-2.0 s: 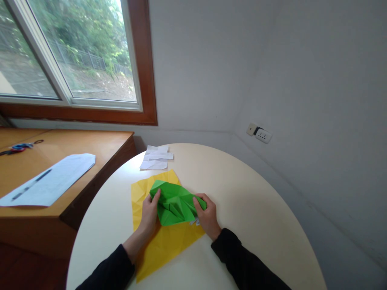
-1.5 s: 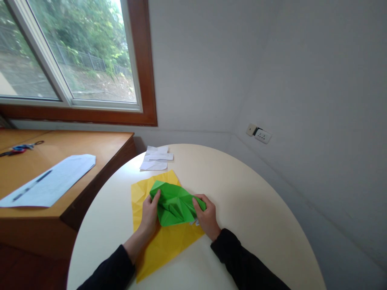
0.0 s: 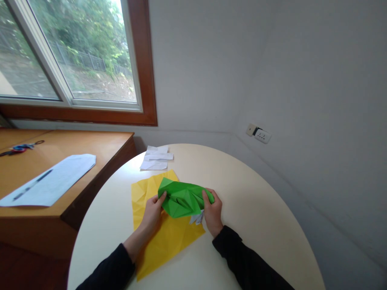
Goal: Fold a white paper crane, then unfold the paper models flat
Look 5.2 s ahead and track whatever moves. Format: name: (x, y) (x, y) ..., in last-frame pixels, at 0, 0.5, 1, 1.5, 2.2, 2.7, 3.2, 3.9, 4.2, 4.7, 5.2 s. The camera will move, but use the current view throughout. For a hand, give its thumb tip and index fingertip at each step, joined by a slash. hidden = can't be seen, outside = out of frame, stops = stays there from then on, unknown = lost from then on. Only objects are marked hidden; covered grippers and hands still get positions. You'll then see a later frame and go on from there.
green origami paper: (183, 199) (178, 200) (173, 200) (172, 197) (172, 197) (170, 197) (166, 195) (163, 192) (161, 189) stops
left hand: (167, 192)/(171, 197) (165, 192)/(166, 192) (162, 190)/(161, 191) (160, 188)/(161, 189) (159, 188)/(160, 188) (155, 187)/(158, 187) (149, 187)/(152, 184) (146, 188)/(149, 185) (144, 187)/(147, 184) stops
right hand: (203, 191)/(202, 191) (199, 195)/(200, 192) (195, 204)/(188, 205) (192, 205)/(184, 203) (194, 207)/(182, 203) (194, 206)/(183, 206) (194, 205)/(183, 204) (195, 205)/(183, 203) (195, 204)/(184, 203) (196, 205)/(184, 203) (190, 204)/(184, 204)

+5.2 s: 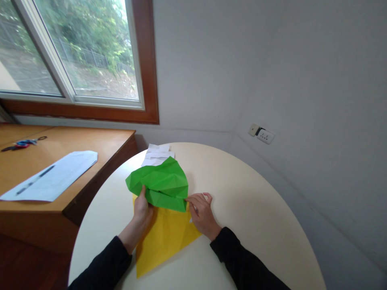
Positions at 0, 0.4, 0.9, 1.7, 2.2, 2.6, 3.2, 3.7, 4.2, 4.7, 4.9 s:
green origami paper: (161, 184) (161, 184) (165, 183) (162, 182) (162, 182) (163, 180) (167, 181) (169, 182) (172, 186) (174, 188) (174, 190)
left hand: (145, 186)/(147, 183) (146, 186)/(149, 182) (148, 186)/(149, 181) (138, 183)/(141, 178) (140, 185)/(142, 178) (144, 184)/(147, 178) (146, 186)/(149, 179) (149, 189)/(149, 179) (150, 189)/(147, 185) (150, 197)/(154, 175) (153, 199)/(156, 176)
right hand: (191, 203)/(184, 203) (184, 205)/(184, 204) (189, 202)/(186, 204) (191, 200)/(187, 201) (192, 199)/(188, 200) (192, 201)/(187, 201) (194, 202)/(188, 202) (195, 203)/(189, 201) (191, 209)/(186, 207) (188, 212)/(183, 205) (187, 211)/(183, 204)

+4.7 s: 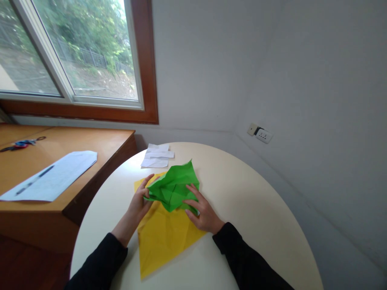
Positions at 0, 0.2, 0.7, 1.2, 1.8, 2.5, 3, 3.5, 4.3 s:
left hand: (150, 196)/(154, 175) (153, 198)/(155, 175) (157, 188)/(154, 175) (157, 183)/(156, 180) (156, 188)/(156, 187) (149, 195)/(155, 193) (150, 195)/(152, 197) (154, 192)/(151, 196) (151, 183)/(148, 187)
right hand: (187, 210)/(183, 204) (187, 209)/(183, 202) (187, 210)/(183, 204) (187, 210)/(182, 205) (188, 210)/(182, 205) (189, 210)/(184, 208) (189, 210)/(187, 211) stops

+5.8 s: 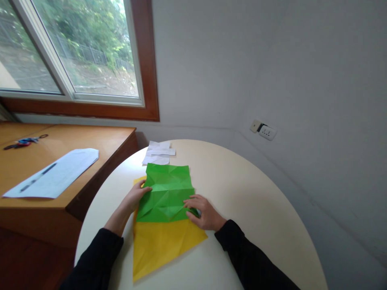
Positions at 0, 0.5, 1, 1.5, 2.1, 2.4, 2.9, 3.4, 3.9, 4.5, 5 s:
green origami paper: (167, 193) (168, 194) (167, 200) (164, 199) (162, 204) (161, 205) (161, 205) (160, 203) (158, 207) (158, 210) (158, 210)
small white paper crane: (199, 212) (199, 212) (207, 208) (210, 197) (211, 200) stops
left hand: (154, 189)/(152, 181) (153, 192)/(152, 178) (148, 190)/(151, 181) (150, 187)/(150, 187) (153, 186)/(152, 189) (152, 186)/(151, 189) (152, 183)/(150, 190) (147, 184)/(147, 186) (144, 184)/(143, 187) (143, 186)/(142, 186) (139, 186)/(135, 171)
right hand: (188, 213)/(188, 214) (192, 198)/(193, 207) (200, 188)/(201, 198) (205, 191)/(201, 191) (178, 228)/(172, 209) (171, 241)/(164, 212) (170, 242)/(160, 226) (170, 237)/(160, 235) (173, 238)/(172, 240) (169, 246)/(167, 240) (168, 250)/(161, 236)

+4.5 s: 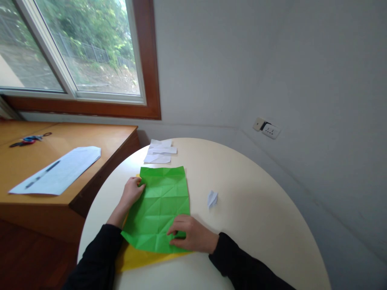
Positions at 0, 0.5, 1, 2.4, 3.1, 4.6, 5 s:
green origami paper: (159, 208) (159, 208) (160, 208) (160, 208) (162, 204) (165, 199) (165, 198)
left hand: (145, 184)/(143, 184) (141, 184)/(137, 169) (151, 183)/(154, 182) (161, 199)/(161, 183) (158, 193)/(157, 182) (157, 190)/(157, 181) (159, 191)/(156, 178)
right hand: (170, 243)/(168, 238) (170, 248)/(162, 234) (168, 256)/(163, 230) (169, 253)/(162, 227) (176, 221)/(170, 209) (205, 202)/(202, 189) (207, 205)/(205, 187)

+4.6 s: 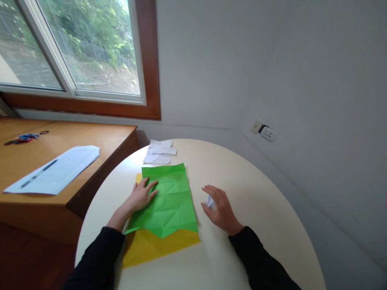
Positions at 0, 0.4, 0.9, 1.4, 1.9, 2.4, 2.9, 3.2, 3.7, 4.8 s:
green origami paper: (164, 200) (164, 198) (162, 203) (164, 209) (168, 206) stops
small white paper crane: (210, 201) (210, 201) (213, 200) (212, 202) (213, 201) (212, 201) (202, 209) (201, 207) (202, 206) (200, 204)
left hand: (156, 190)/(156, 182) (158, 191)/(155, 179) (161, 231)/(170, 197) (161, 245)/(171, 200) (164, 234)/(181, 214) (207, 207)/(201, 216) (210, 213)/(202, 203) (207, 213)/(200, 204) (208, 213)/(200, 205) (194, 205)/(195, 206)
right hand: (204, 203)/(201, 190) (206, 206)/(204, 188) (211, 208)/(206, 189) (213, 205)/(204, 194) (212, 201)/(205, 195) (212, 199)/(206, 196) (205, 204)/(200, 201) (205, 202)/(201, 199) (207, 201)/(201, 198) (209, 201)/(205, 196)

